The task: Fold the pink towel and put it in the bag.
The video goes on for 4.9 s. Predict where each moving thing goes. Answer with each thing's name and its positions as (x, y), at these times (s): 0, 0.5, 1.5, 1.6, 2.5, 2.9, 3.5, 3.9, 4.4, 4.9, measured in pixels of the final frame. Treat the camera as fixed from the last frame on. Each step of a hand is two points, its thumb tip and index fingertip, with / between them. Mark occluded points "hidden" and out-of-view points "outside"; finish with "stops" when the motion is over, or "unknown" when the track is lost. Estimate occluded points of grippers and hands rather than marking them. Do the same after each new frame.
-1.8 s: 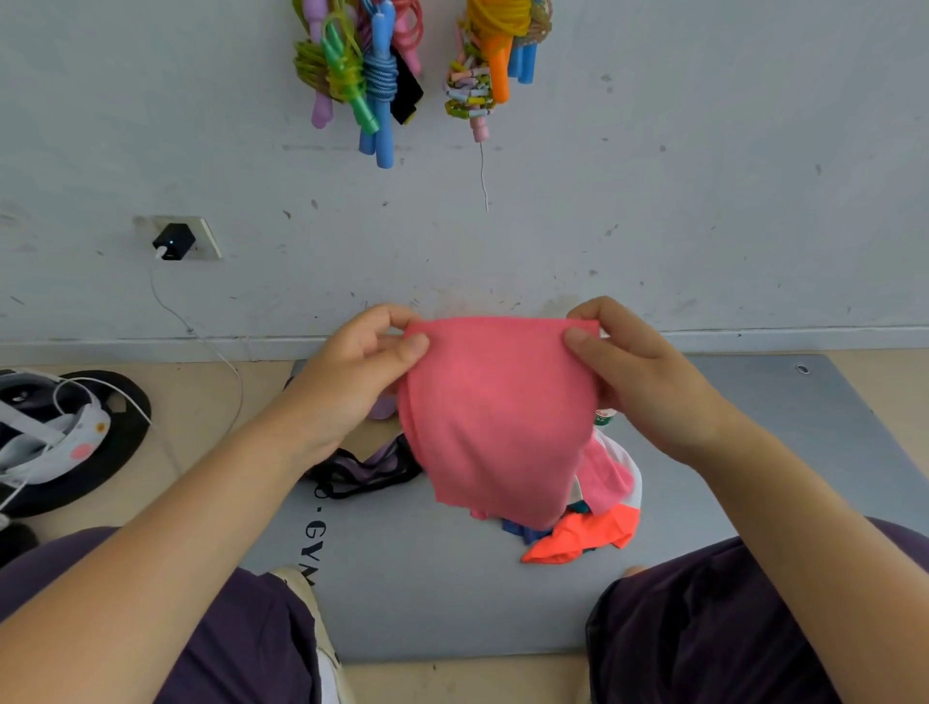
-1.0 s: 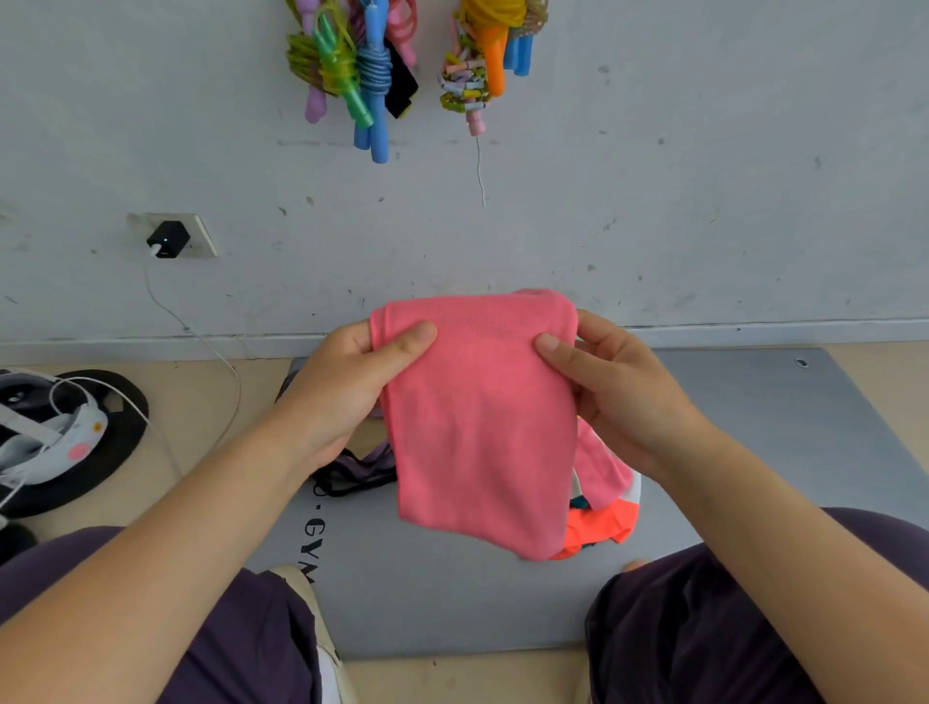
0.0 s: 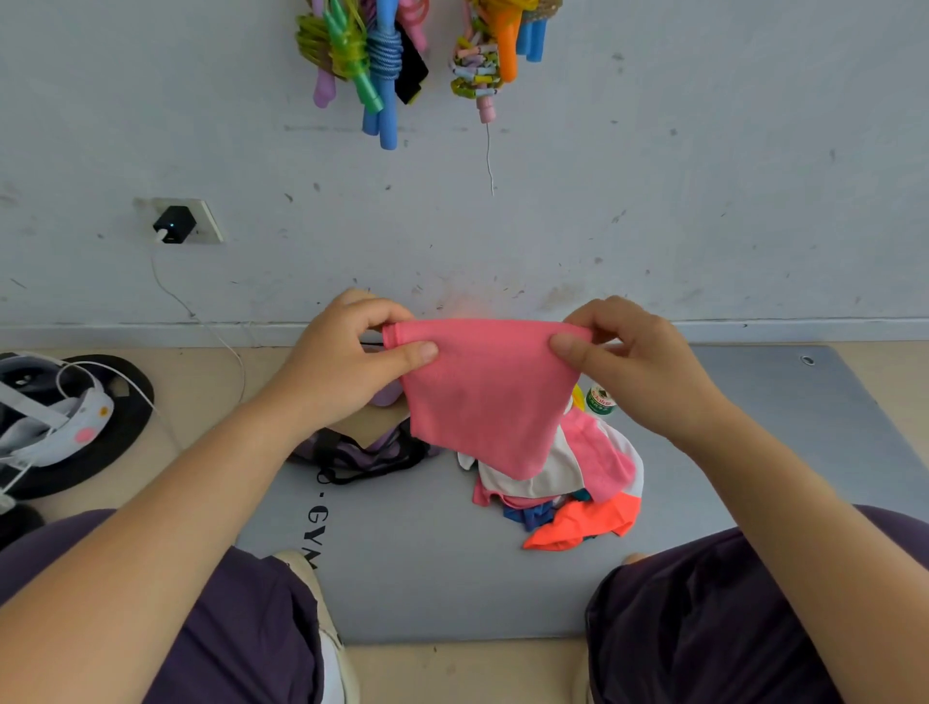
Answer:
pink towel: (486, 389) (522, 396) (480, 387) (480, 389) (342, 338) (351, 384) (391, 378) (364, 409) (339, 406) (357, 409)
purple duffel bag: (366, 435) (366, 435) (366, 435) (366, 435) (366, 435) (366, 435) (340, 371) (315, 350) (323, 376) (327, 376)
left hand: (434, 343)/(425, 339) (483, 373)/(507, 365) (440, 348)/(436, 346) (432, 337)/(445, 340) (333, 341)/(331, 327) (340, 370)/(347, 367) (346, 412)/(330, 428) (323, 386)/(303, 348) (315, 394)/(315, 372) (307, 382)/(297, 348)
right hand: (553, 335)/(559, 349) (598, 278)/(577, 304) (535, 355)/(556, 385) (549, 346)/(529, 364) (343, 329)/(356, 342) (346, 373)/(360, 385) (383, 385)/(392, 371) (366, 414)/(362, 401) (332, 400)/(346, 390) (353, 406)/(363, 399)

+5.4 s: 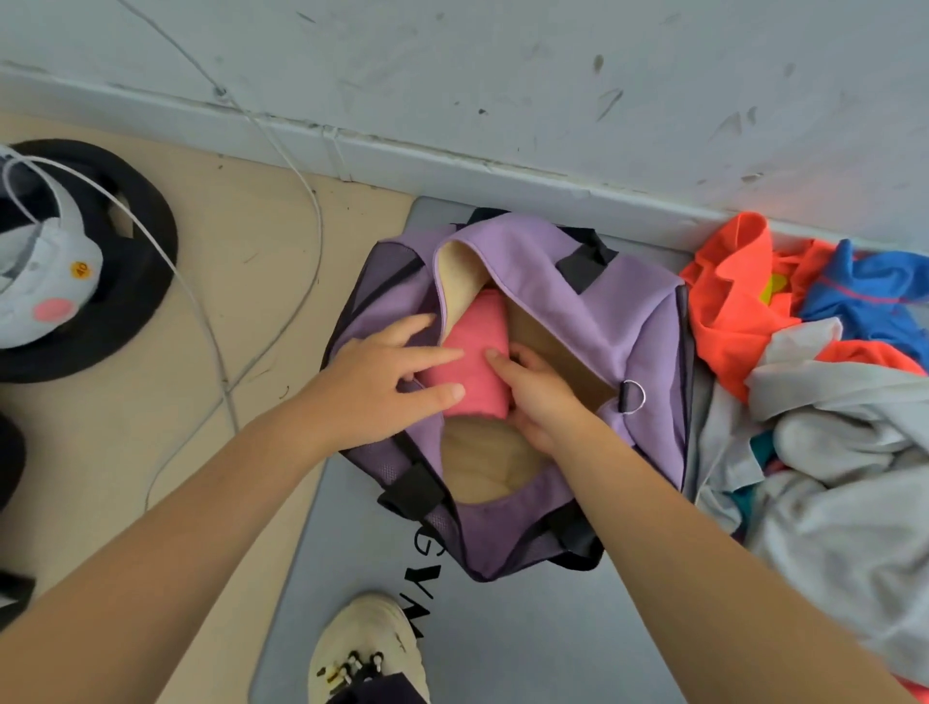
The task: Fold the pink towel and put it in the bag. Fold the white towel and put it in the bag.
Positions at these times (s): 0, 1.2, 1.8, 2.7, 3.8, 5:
pink towel: (473, 357) (485, 316) (485, 316) hidden hidden hidden
white towel: (845, 479) (845, 479) (845, 479) hidden outside outside
purple duffel bag: (508, 389) (547, 346) (474, 313) stops
left hand: (461, 393)/(465, 347) (547, 319)/(504, 254) outside/(910, 557) unknown
right hand: (482, 350)/(483, 347) (735, 325)/(717, 325) outside unknown

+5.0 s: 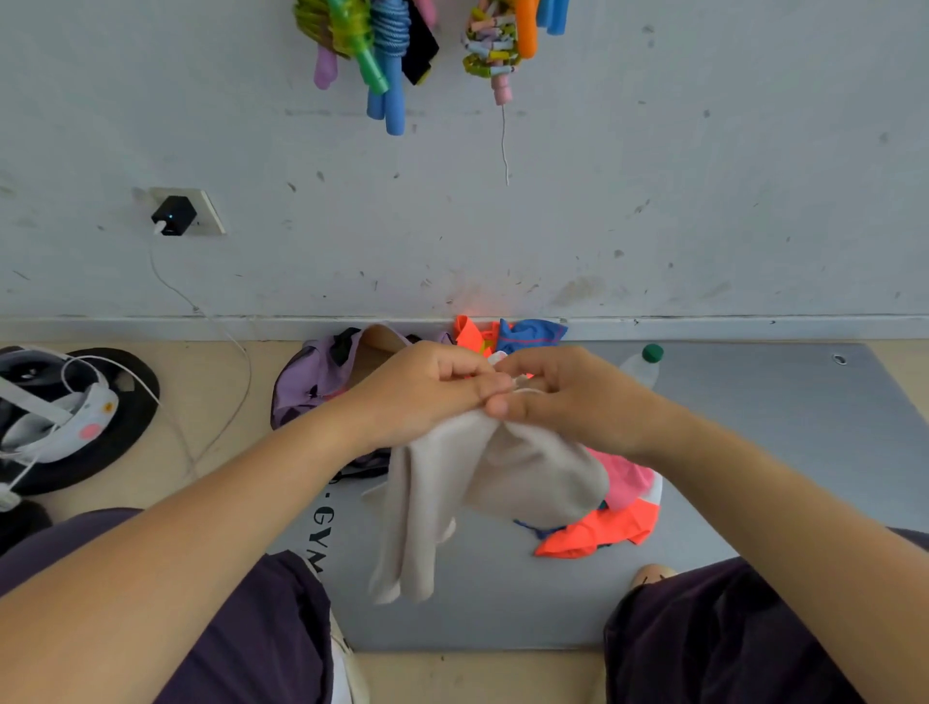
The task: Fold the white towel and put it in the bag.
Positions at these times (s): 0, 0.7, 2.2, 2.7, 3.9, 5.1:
white towel: (472, 472) (472, 464) (508, 378) (468, 448) (485, 448) (490, 466)
left hand: (509, 377)/(505, 409) (503, 387)/(481, 420) (447, 323)/(433, 334) (474, 346)/(473, 353) (475, 337)/(484, 344) (504, 366)/(513, 354)
right hand: (484, 404)/(479, 389) (489, 408)/(487, 388) (563, 319)/(576, 332) (520, 371)/(515, 375) (494, 417)/(499, 413) (510, 358)/(502, 339)

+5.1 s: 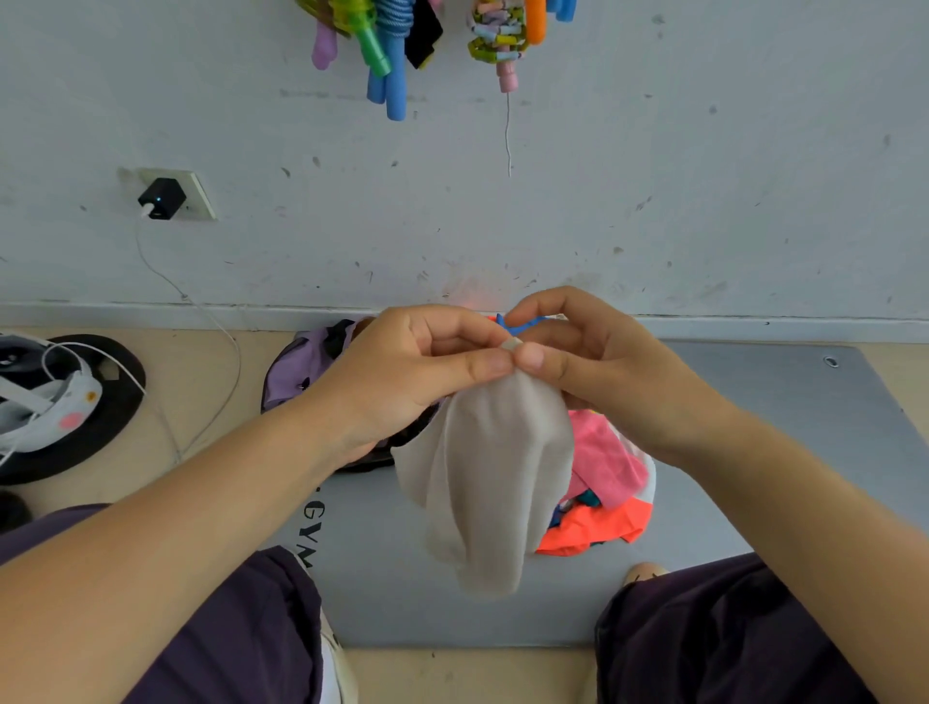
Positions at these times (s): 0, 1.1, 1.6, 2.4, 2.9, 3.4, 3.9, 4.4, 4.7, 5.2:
white towel: (491, 464) (478, 407) (493, 381) (498, 364) (458, 394) (495, 465) (484, 421) (498, 367) (515, 382) (508, 388)
left hand: (511, 362)/(520, 350) (366, 292)/(375, 285) (367, 318)/(378, 316) (348, 282)/(365, 301) (432, 329)/(426, 342) (478, 344)/(506, 351) (478, 349)/(487, 339) (438, 312)/(443, 311) (425, 284)/(433, 289) (468, 340)/(490, 330)
right hand: (518, 353)/(508, 334) (599, 354)/(606, 346) (613, 321)/(608, 320) (602, 325)/(602, 344) (521, 409)/(506, 401) (493, 367)/(505, 365) (544, 389)/(555, 363) (568, 346)/(579, 301) (580, 309)/(549, 310) (572, 304)/(529, 304)

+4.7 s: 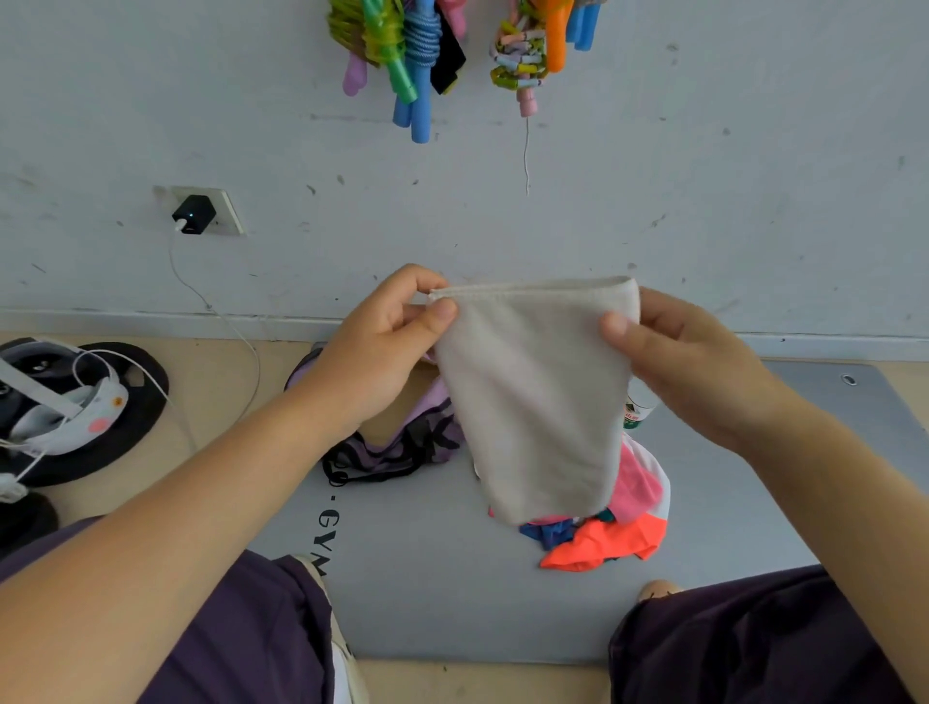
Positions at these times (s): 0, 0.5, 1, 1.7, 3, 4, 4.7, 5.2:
white towel: (537, 395) (532, 400) (522, 378) (520, 393) (522, 384) (480, 330) (492, 347) (405, 365)
left hand: (451, 300)/(458, 305) (493, 354)/(513, 345) (448, 298)/(451, 255) (471, 355)/(468, 343) (484, 379)/(478, 308) (481, 325)/(486, 320) (497, 316)/(479, 290) (344, 381)/(344, 389)
right hand: (601, 326)/(570, 327) (593, 321)/(551, 320) (592, 316)/(602, 269) (577, 361)/(579, 347) (558, 393)/(556, 326) (525, 369)/(539, 359) (509, 342)/(478, 349) (411, 352)/(428, 368)

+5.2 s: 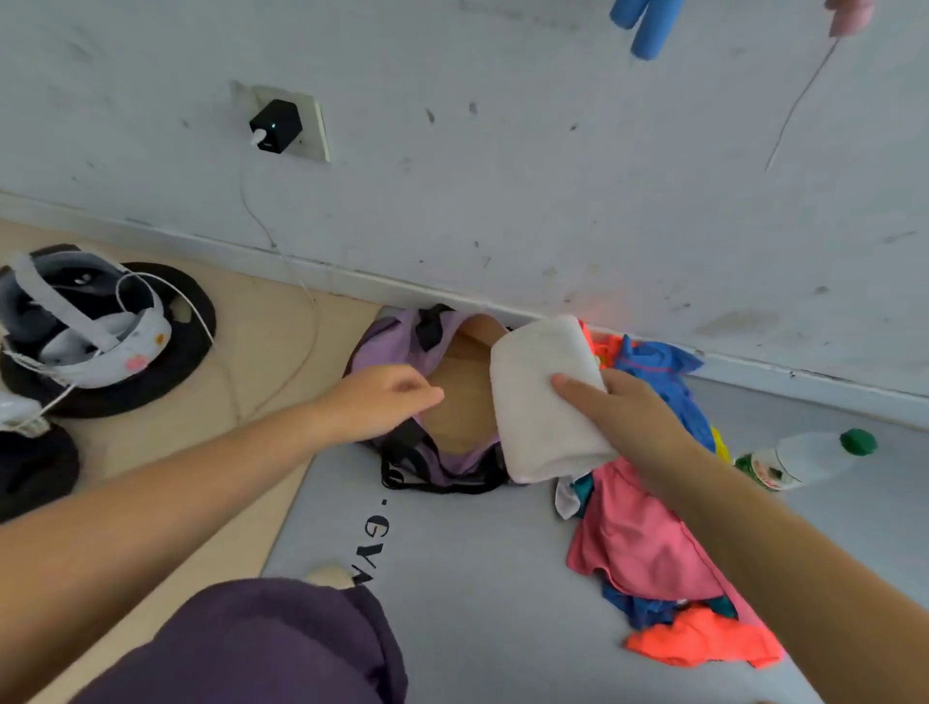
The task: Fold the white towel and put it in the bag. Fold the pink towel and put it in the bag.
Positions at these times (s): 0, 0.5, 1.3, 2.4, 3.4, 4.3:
white towel: (549, 399) (456, 373) (468, 375) hidden hidden hidden
pink towel: (646, 540) (646, 540) (646, 540) (927, 582) (676, 564) (664, 628)
purple duffel bag: (440, 399) (452, 390) (459, 414) stops
left hand: (443, 390)/(436, 395) (417, 429)/(407, 399) (517, 420)/(512, 431) unknown
right hand: (549, 374)/(561, 396) (459, 370)/(475, 370) (597, 426)/(591, 423) outside outside/(909, 573) (908, 642)/(901, 624)

